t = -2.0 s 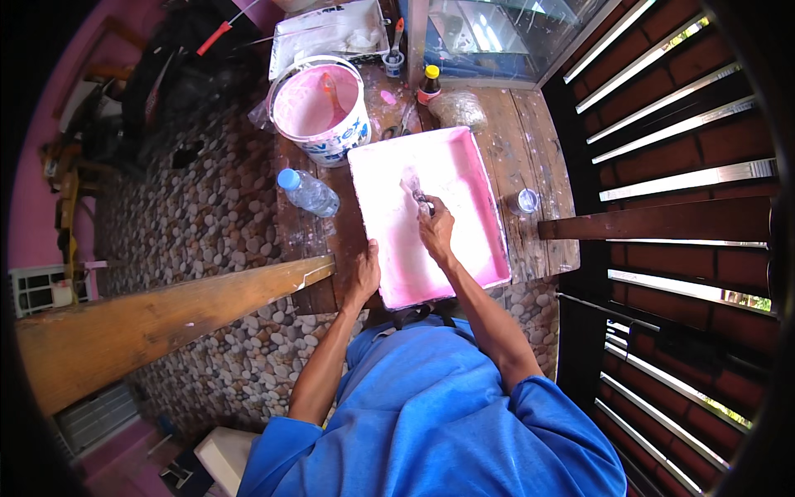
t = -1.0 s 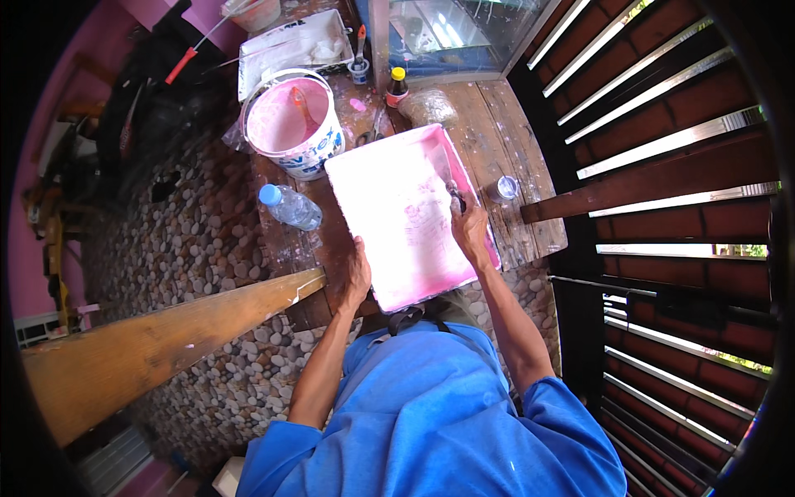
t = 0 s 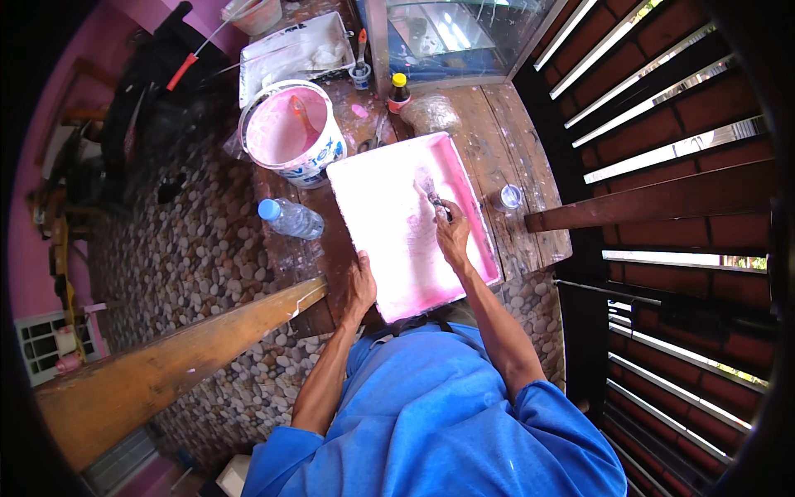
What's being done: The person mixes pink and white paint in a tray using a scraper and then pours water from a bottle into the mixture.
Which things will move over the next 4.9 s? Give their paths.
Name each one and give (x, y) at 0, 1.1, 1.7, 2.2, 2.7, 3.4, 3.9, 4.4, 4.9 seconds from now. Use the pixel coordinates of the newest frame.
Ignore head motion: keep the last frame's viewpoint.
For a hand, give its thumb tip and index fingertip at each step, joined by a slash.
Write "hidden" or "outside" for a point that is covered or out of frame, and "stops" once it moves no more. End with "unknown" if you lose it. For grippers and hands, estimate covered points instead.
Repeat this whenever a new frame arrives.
paint scraper: (431, 195) (387, 209) (452, 194) (398, 206) (384, 218) (397, 211) (424, 208) (438, 194) (454, 171)
right hand: (431, 210)/(432, 202) (397, 221)/(396, 217) (457, 205)/(460, 191) (409, 219)/(409, 212) (396, 228)/(396, 220) (401, 225)/(401, 219) (436, 219)/(436, 212) (444, 206)/(445, 201) (462, 178)/(467, 178)

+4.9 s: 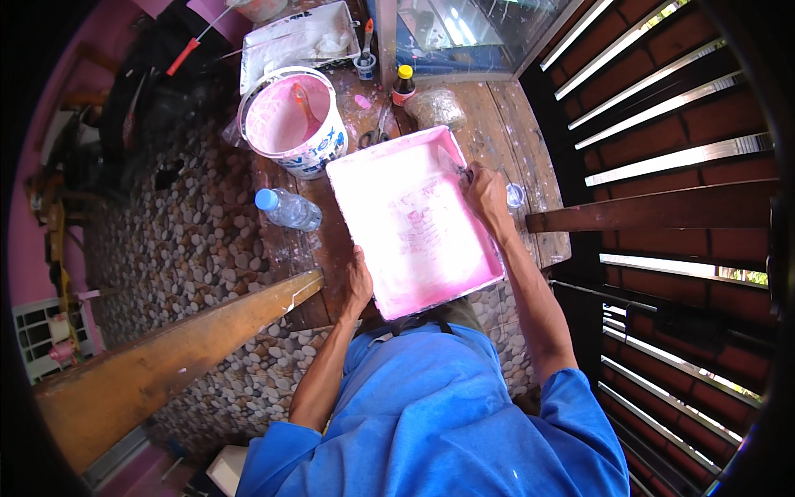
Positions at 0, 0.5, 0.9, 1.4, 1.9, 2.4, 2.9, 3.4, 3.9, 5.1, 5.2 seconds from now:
paint scraper: (457, 168) (402, 190) (417, 204) (456, 186) (430, 204) (424, 199) (403, 205) (396, 208) (409, 208) (438, 198) (457, 194)
right hand: (465, 176)/(471, 175) (411, 208)/(411, 195) (430, 221)/(436, 222) (460, 208)/(467, 202) (437, 217)/(443, 211) (425, 214)/(429, 211) (408, 220)/(409, 216) (400, 222)/(399, 219) (414, 217)/(413, 214) (448, 214)/(451, 206) (454, 211)/(457, 204)

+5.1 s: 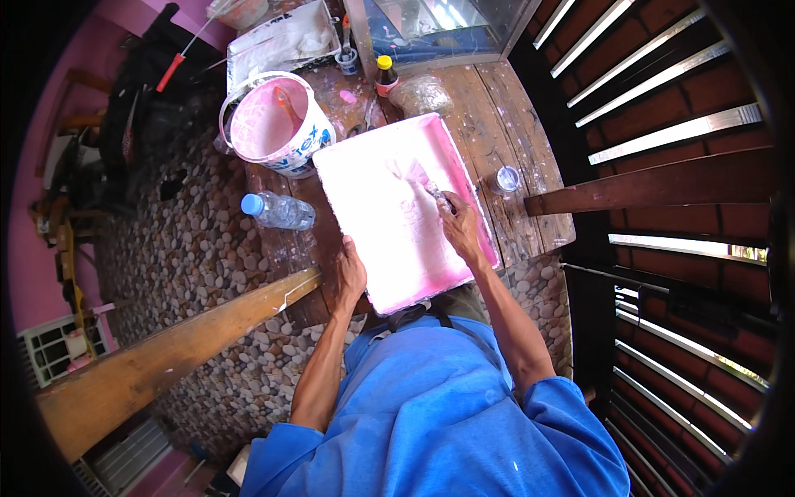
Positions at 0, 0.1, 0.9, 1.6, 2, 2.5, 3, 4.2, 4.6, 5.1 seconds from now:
paint scraper: (430, 188) (449, 182) (437, 182) (396, 188) (403, 192) (384, 204) (414, 199) (394, 200) (371, 207) (400, 204)
left hand: (346, 235)/(356, 236) (347, 235)/(357, 238) (350, 235)/(357, 242) (350, 235)/(353, 243) (345, 238)/(341, 242) (326, 309)/(322, 306) (288, 287)/(282, 293) unknown
right hand: (441, 202)/(444, 194) (447, 199)/(450, 191) (446, 192)/(450, 185) (406, 204)/(407, 200) (407, 210)/(410, 204) (394, 215)/(396, 209) (425, 213)/(429, 206) (397, 217)/(398, 210) (379, 219)/(379, 215) (405, 213)/(405, 209)

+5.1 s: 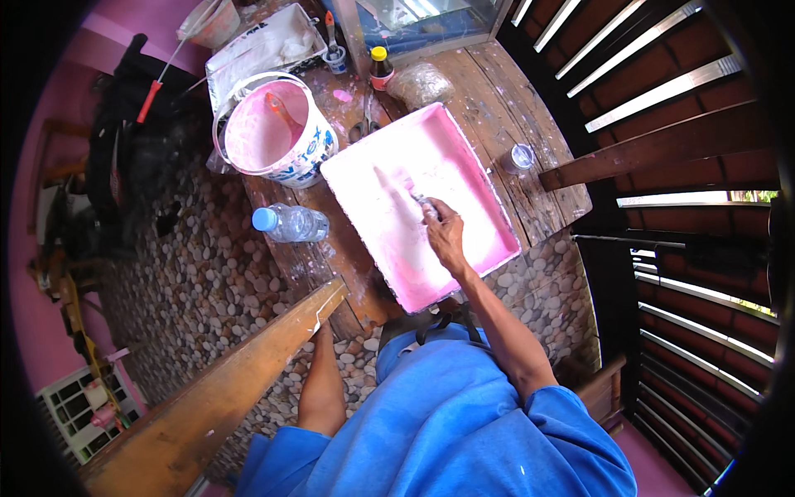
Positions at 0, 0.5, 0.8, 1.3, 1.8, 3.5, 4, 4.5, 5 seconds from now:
paint scraper: (417, 198) (460, 177) (459, 171) (453, 137) (410, 150) (440, 184) (413, 180) (408, 191) (395, 197)
right hand: (425, 207)/(423, 203) (463, 192)/(467, 186) (460, 188)/(464, 183) (467, 143)/(472, 136) (416, 139)/(424, 138) (445, 189)/(448, 183) (432, 189)/(432, 186) (414, 198)/(414, 197) (401, 205)/(401, 208)

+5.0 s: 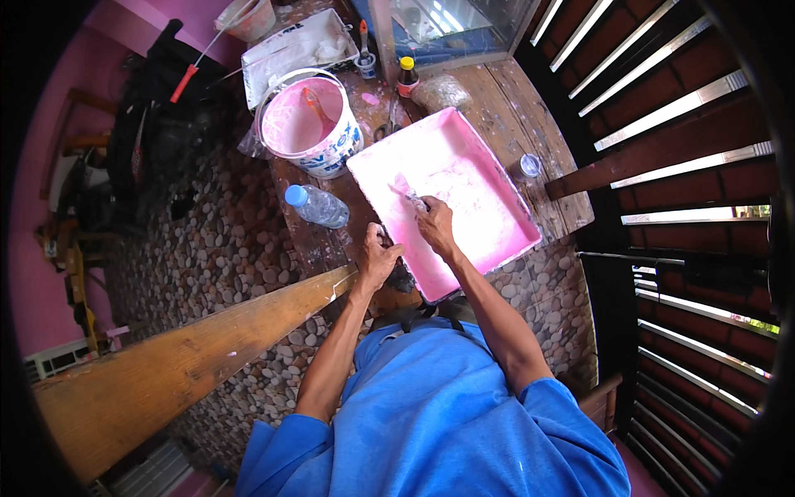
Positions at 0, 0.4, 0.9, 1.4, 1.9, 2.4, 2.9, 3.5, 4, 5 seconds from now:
paint scraper: (409, 194) (402, 196) (402, 196) (405, 193) (475, 177) (473, 172) (462, 163) (481, 172) (450, 165) (398, 195)
right hand: (414, 202)/(414, 204) (411, 202)/(410, 205) (417, 200)/(415, 201) (420, 199)/(419, 198) (482, 187)/(484, 178) (476, 184)/(479, 178) (476, 176)/(478, 167) (486, 179)/(487, 172) (459, 181)/(459, 176) (415, 206)/(414, 201)

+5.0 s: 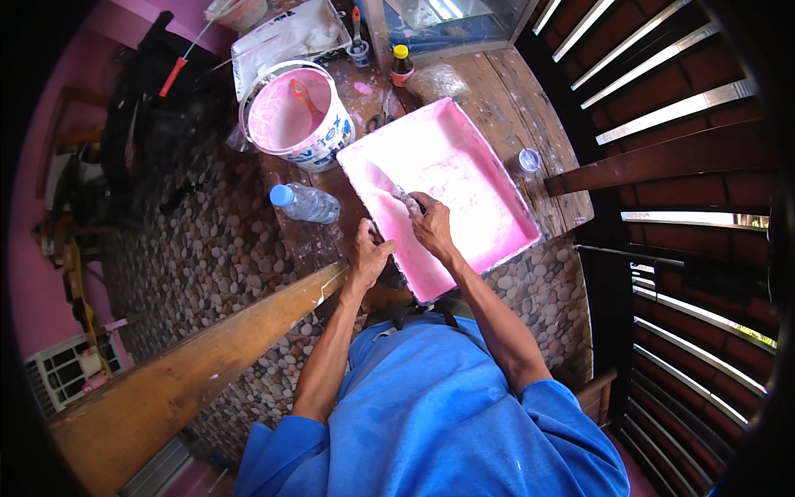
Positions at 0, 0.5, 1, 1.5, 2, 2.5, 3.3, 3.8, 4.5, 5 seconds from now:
paint scraper: (394, 189) (458, 163) (456, 164) (451, 136) (478, 161) (442, 171) (426, 181) (404, 192) (473, 174) (451, 167)
right hand: (411, 201)/(411, 196) (463, 183)/(464, 175) (472, 180)/(475, 172) (454, 154)/(456, 148) (477, 169)/(479, 162) (454, 179)/(455, 177) (435, 194)/(437, 192) (417, 196)/(416, 195) (475, 180)/(476, 177) (463, 179)/(465, 175)

